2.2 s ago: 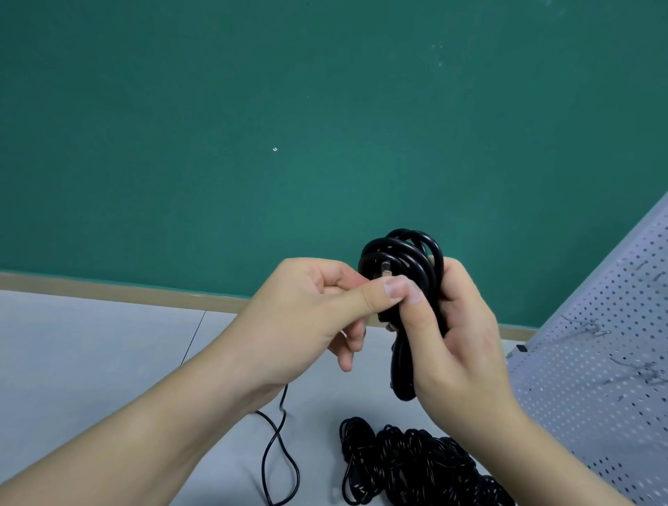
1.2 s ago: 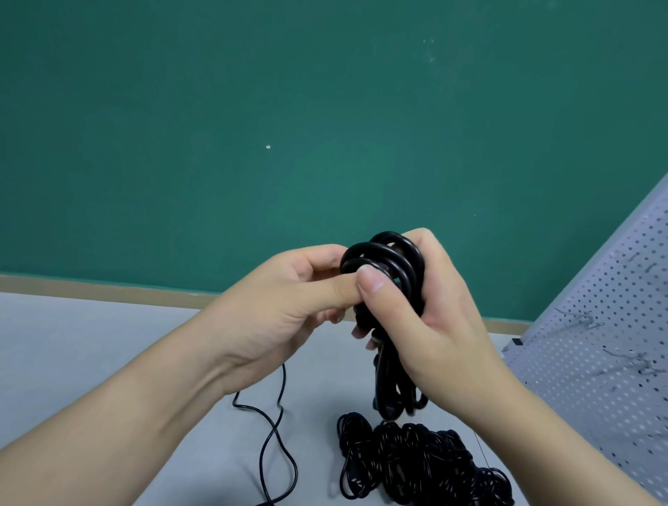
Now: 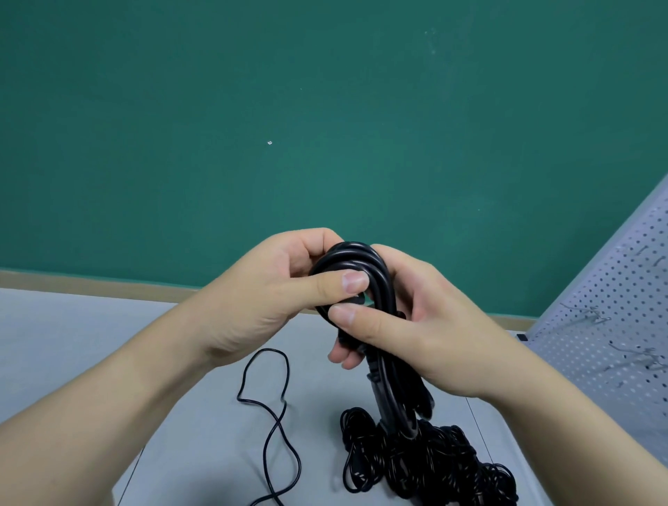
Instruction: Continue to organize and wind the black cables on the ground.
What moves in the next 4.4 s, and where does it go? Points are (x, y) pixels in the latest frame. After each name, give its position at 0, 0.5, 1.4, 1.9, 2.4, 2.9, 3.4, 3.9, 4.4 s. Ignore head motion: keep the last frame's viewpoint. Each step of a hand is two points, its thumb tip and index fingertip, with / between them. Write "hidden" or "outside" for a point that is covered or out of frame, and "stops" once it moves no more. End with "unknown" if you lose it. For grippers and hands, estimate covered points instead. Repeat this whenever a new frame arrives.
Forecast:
small bundled black power cord: (374, 329) (382, 341) (382, 313) (351, 284) (354, 344) (332, 425) (330, 432) (321, 435) (321, 435)
long black extension cord: (277, 424) (277, 424) (277, 424) (277, 424) (277, 424) (277, 424) (277, 424) (277, 424) (266, 486)
left hand: (367, 281)/(349, 288) (364, 296)/(349, 294) (356, 284)/(366, 262) (333, 264)/(332, 247) (348, 329)/(355, 330) (335, 414)/(334, 416) (324, 435)/(330, 425) (291, 476)/(298, 475) (272, 494)/(265, 489)
right hand: (336, 307)/(337, 287) (342, 315)/(355, 307) (367, 270)/(367, 243) (354, 308)/(351, 308) (350, 356)/(345, 366) (332, 442)/(329, 447) (341, 456)/(335, 453) (320, 497)/(323, 493) (299, 502)/outside

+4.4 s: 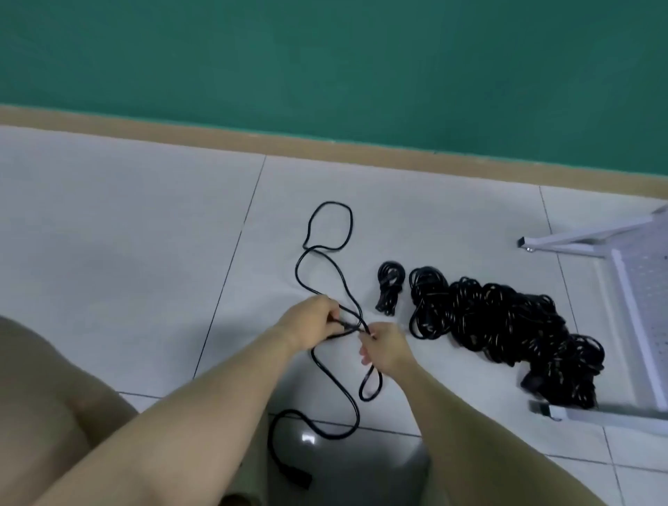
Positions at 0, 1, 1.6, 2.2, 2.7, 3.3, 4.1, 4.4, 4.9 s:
long black extension cord: (339, 329) (343, 183) (419, 61) (448, 134) (428, 116) (455, 66) (513, 70) (473, 69) (472, 66)
left hand: (340, 329)/(334, 324) (286, 194)/(303, 228) (498, 32)/(452, 95) (477, 112)/(404, 125) outside (473, 25)/(452, 107) (496, 80)/(423, 156) (437, 54)/(355, 81) outside/(428, 34)
right hand: (366, 338)/(364, 350) outside outside outside (467, 30)/(421, 95) outside outside outside (443, 125)/(421, 164)

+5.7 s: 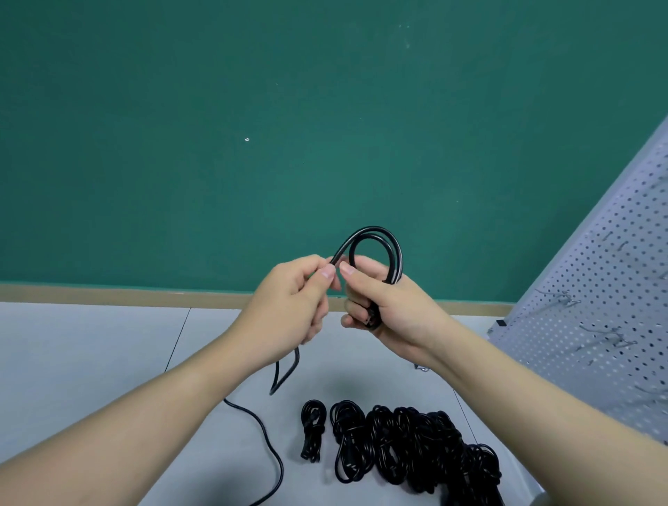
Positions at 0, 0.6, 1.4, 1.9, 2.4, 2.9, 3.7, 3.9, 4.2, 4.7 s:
long black extension cord: (365, 271) (395, 264) (352, 307) (368, 282) (378, 282) (407, 266) (353, 309) (346, 316) (391, 261) (376, 281)
left hand: (327, 269)/(332, 293) (355, 297)/(334, 342) (333, 269)/(315, 279) (300, 244)/(286, 272) (334, 278)/(333, 296) (352, 319)/(334, 344) (343, 273)/(337, 269) (333, 255)/(304, 276) (299, 248)/(298, 274) (355, 312)/(348, 350)
right hand: (340, 269)/(330, 276) (373, 240)/(375, 256) (338, 331)/(335, 333) (346, 284)/(333, 278) (344, 277)/(332, 277) (377, 252)/(378, 260) (335, 344)/(322, 320) (343, 352)/(311, 339) (358, 271)/(346, 252) (339, 287)/(339, 281)

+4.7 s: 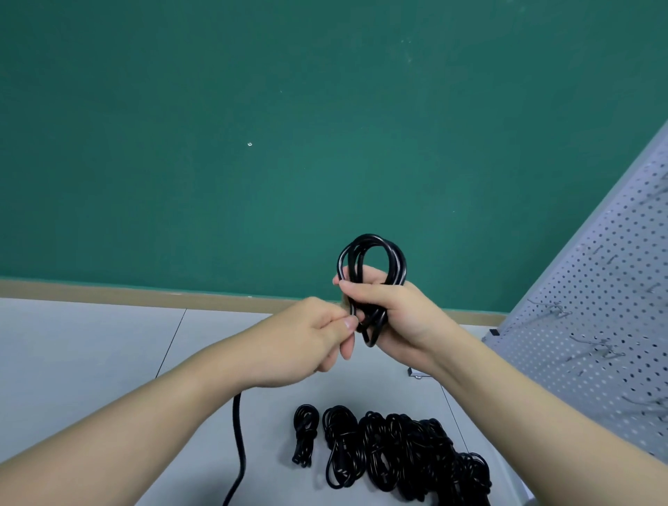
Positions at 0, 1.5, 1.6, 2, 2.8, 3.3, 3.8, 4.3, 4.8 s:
long black extension cord: (372, 286) (362, 291) (386, 272) (390, 278) (436, 258) (346, 314) (388, 265) (375, 281) (418, 255)
left hand: (351, 315)/(342, 353) (307, 240)/(302, 260) (309, 247)/(305, 268) (340, 292)/(340, 320) (322, 288)/(308, 308) (342, 271)/(307, 279) (293, 241)/(296, 273) (343, 306)/(327, 343) (343, 305)/(325, 335)
right hand: (336, 290)/(336, 285) (341, 303)/(316, 286) (358, 270)/(343, 254) (363, 279)/(343, 262) (405, 229)/(404, 248) (319, 345)/(319, 337) (359, 270)/(344, 256) (349, 277)/(333, 267) (388, 236)/(387, 240)

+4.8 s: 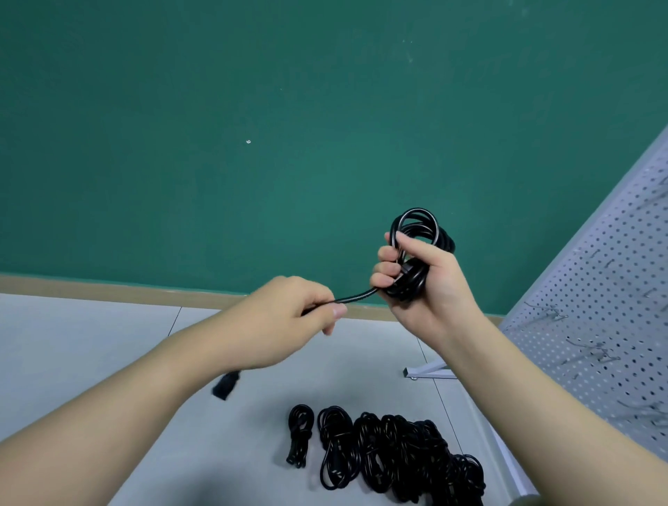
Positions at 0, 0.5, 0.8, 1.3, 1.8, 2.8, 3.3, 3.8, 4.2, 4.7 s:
long black extension cord: (417, 257) (369, 290) (352, 314) (418, 261) (376, 294) (432, 257) (410, 266) (378, 286) (375, 290) (392, 279)
left hand: (341, 306)/(322, 336) (332, 285)/(319, 299) (327, 273)/(299, 283) (292, 229)/(297, 257) (319, 271)/(308, 321) (349, 307)/(343, 321) (360, 308)/(367, 298) (346, 264)/(327, 288) (308, 212)/(306, 259) (274, 204)/(286, 248)
right hand: (387, 237)/(386, 241) (341, 288)/(348, 296) (347, 339)/(315, 329) (408, 277)/(379, 246) (355, 314)/(327, 282) (396, 253)/(406, 244) (376, 277)/(381, 273) (335, 316)/(354, 297) (347, 320)/(345, 304) (365, 294)/(351, 274)

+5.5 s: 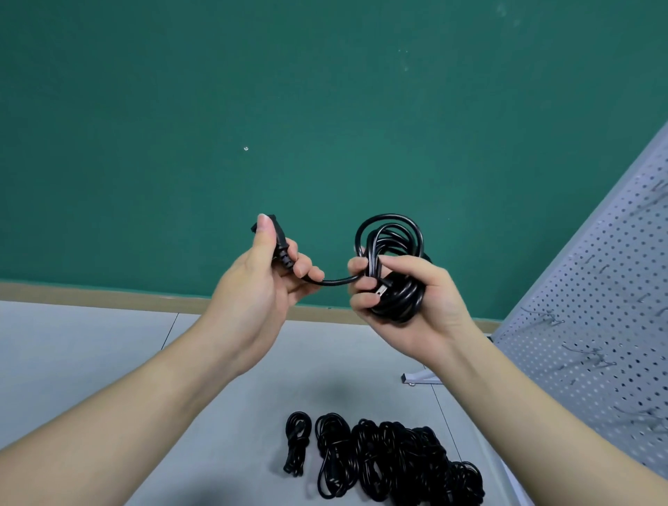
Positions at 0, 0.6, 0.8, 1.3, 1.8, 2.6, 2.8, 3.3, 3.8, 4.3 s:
long black extension cord: (392, 268) (373, 294) (392, 290) (383, 305) (367, 329) (400, 312) (391, 316) (375, 303) (334, 362) (320, 351)
left hand: (266, 215)/(294, 254) (285, 206)/(300, 258) (279, 198)/(279, 249) (335, 310)/(322, 298) (327, 250)/(286, 285) (362, 317)/(329, 360) (353, 347)/(319, 374) (318, 350)/(307, 366) (328, 348)/(301, 359) (342, 321)/(330, 322)
right hand: (370, 262)/(356, 256) (337, 319)/(324, 291) (356, 303)/(349, 283) (374, 328)/(344, 308) (366, 356)/(338, 352) (397, 344)/(360, 341) (388, 339)/(355, 343) (370, 315)/(373, 305) (349, 377)/(336, 372) (292, 391)/(285, 377)

